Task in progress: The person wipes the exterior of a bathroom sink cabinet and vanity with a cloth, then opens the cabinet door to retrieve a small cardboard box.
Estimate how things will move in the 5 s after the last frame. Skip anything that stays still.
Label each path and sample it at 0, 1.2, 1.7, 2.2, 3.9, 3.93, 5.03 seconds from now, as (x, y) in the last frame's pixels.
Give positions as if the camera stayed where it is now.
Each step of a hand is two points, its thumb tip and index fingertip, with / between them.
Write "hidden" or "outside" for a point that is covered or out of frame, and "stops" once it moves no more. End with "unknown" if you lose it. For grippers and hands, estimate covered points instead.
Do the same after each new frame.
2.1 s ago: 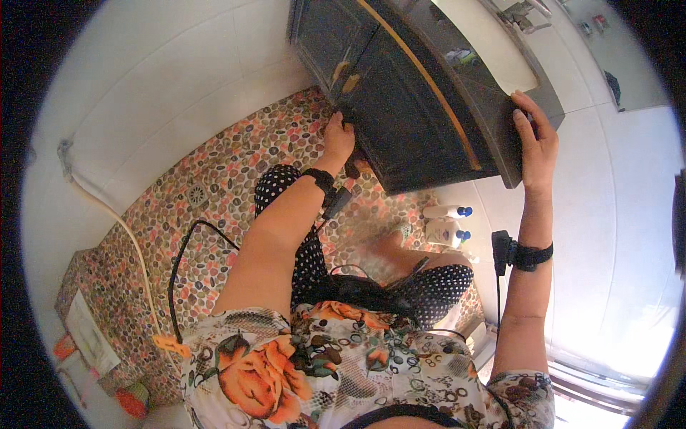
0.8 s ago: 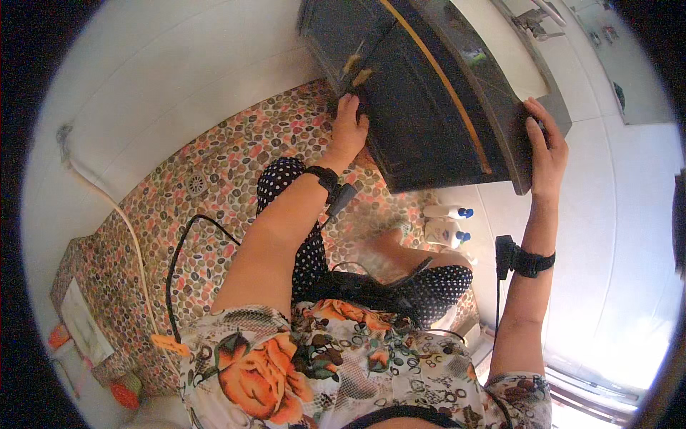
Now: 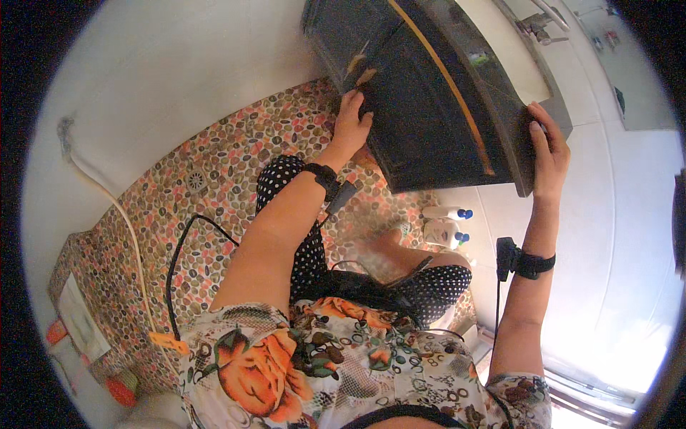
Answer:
dark cleaning cloth: (360, 98) (356, 106) (351, 101) (350, 115) (332, 137) (333, 137) (343, 117)
left hand: (368, 110)/(360, 90) (362, 113)/(350, 93) (357, 113)/(344, 91) (355, 118)/(341, 97) (356, 140)/(353, 111) (356, 140)/(352, 111) (367, 127)/(362, 104)

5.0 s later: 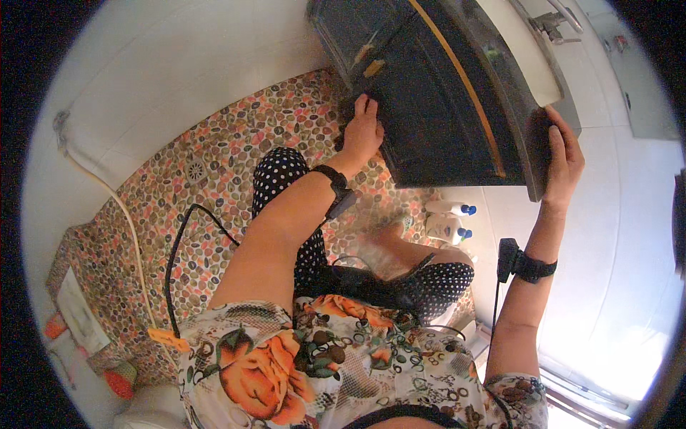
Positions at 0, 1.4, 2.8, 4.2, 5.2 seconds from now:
dark cleaning cloth: (352, 110) (357, 98) (353, 139) (391, 42) (378, 74)
dark cabinet door with gold handle: (426, 108) (426, 108) (426, 108) (426, 108) (406, 119)
left hand: (376, 122)/(372, 98) (365, 110)/(352, 85) (378, 151)/(367, 123) (398, 59)/(387, 37) (384, 90)/(375, 65)
right hand: (551, 125)/(548, 109) (552, 125)/(548, 108) (550, 122)/(546, 107) (544, 123)/(542, 109) (529, 120)/(530, 109)

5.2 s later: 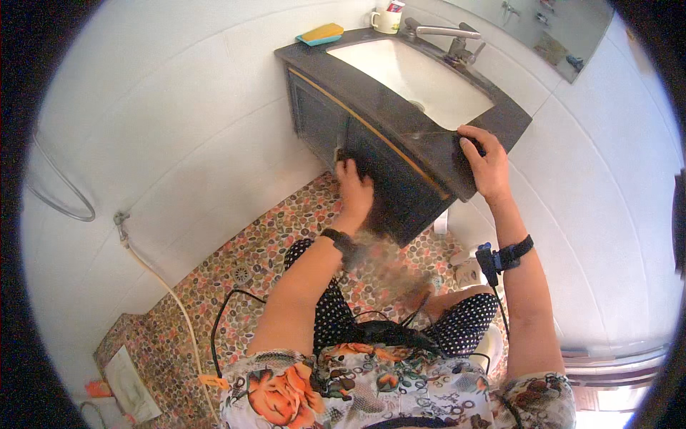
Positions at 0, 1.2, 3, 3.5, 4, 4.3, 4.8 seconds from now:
dark cleaning cloth: (355, 163) (332, 223) (382, 205) (446, 205) (426, 222) (408, 246) (378, 273)
dark cabinet door with gold handle: (392, 190) (376, 195) (391, 253) (383, 252) (396, 252) (388, 263) (397, 255)
left hand: (364, 174)/(350, 157) (326, 197)/(307, 183) (381, 229)/(377, 196) (383, 280)/(369, 232) (383, 278)/(380, 249) (388, 272)/(382, 249) (383, 291)/(354, 245)
right hand: (465, 139)/(464, 129) (464, 137)/(464, 126) (391, 239)/(389, 183) (439, 208)/(444, 180) (430, 224)/(418, 198) (412, 250)/(395, 218) (397, 276)/(364, 239)

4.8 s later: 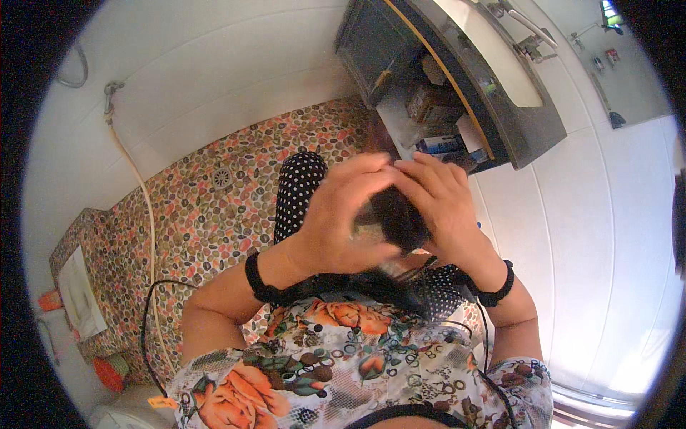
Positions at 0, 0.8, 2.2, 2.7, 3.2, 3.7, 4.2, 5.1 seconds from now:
dark cleaning cloth: (399, 212) (393, 216) (370, 206) (348, 212) (335, 221) (319, 243) (325, 240) (325, 239)
left hand: (399, 236)/(391, 169) (360, 241)/(407, 202) (355, 214)/(376, 165) (337, 207)/(327, 165) (345, 216)/(352, 195) (310, 232)/(313, 217) (318, 238)/(324, 219) (316, 234)/(321, 211)
right hand: (410, 224)/(395, 168) (485, 113)/(496, 92) (475, 105)/(487, 90) (475, 111)/(487, 97) (480, 111)/(494, 97) (484, 117)/(495, 101) stops

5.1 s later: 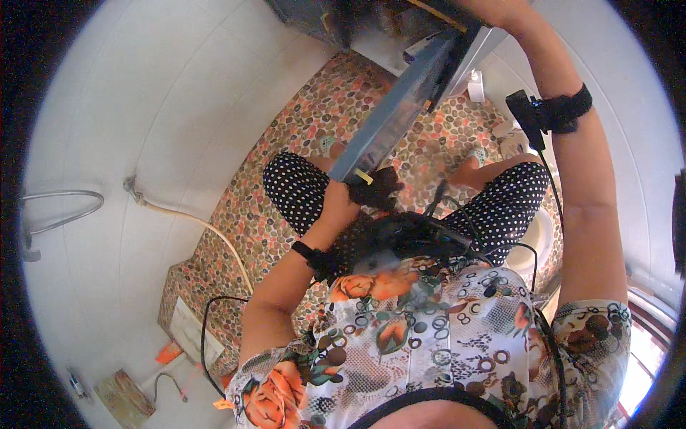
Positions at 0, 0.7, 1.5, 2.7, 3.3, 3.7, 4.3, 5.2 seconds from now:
dark cleaning cloth: (375, 189) (368, 196) (366, 167) (383, 166) (372, 146) (304, 44) (272, 63) (227, 103)
dark cabinet door with gold handle: (309, 17) (309, 17) (309, 17) (309, 17) (309, 17) outside (256, 9) (220, 57)
left hand: (364, 188)/(358, 164) (359, 197)/(357, 191) (360, 162)/(367, 144) (385, 157)/(397, 143) (370, 130)/(380, 101) (341, 27)/(348, 1) (299, 40)/(303, 26) (217, 97)/(220, 65)

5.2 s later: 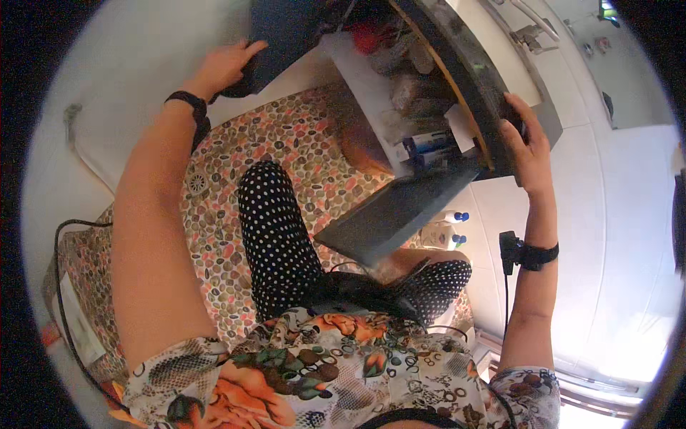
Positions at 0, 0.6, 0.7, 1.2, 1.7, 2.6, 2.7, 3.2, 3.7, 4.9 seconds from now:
dark cleaning cloth: (238, 80) (291, 66) (363, 66) (488, 122) (526, 123) (533, 104) (528, 97) (523, 101) (516, 107) (516, 102)
dark cabinet door with gold handle: (284, 38) (272, 5) stops
small cardboard box: (420, 95) (420, 95) (420, 95) (420, 95) (420, 95) (423, 82) (415, 77) (383, 65) (284, 105) (248, 177)
left hand: (233, 68)/(262, 41) (305, 45)/(308, 25) (377, 23)/(375, 17) (518, 101)/(526, 91) (393, 105)/(380, 79) (418, 81)/(425, 65) (407, 75)/(414, 62) (366, 86)/(356, 56) (226, 109)/(253, 104) (258, 211)/(211, 163)
right hand: (504, 121)/(507, 96) (509, 125)/(513, 102) (513, 125)/(520, 101) (504, 114)/(516, 89) (533, 138)/(542, 121) (540, 114)/(548, 100) (535, 107)/(543, 93) (530, 106)/(538, 93) (523, 109)/(532, 98) (524, 102)/(531, 92)

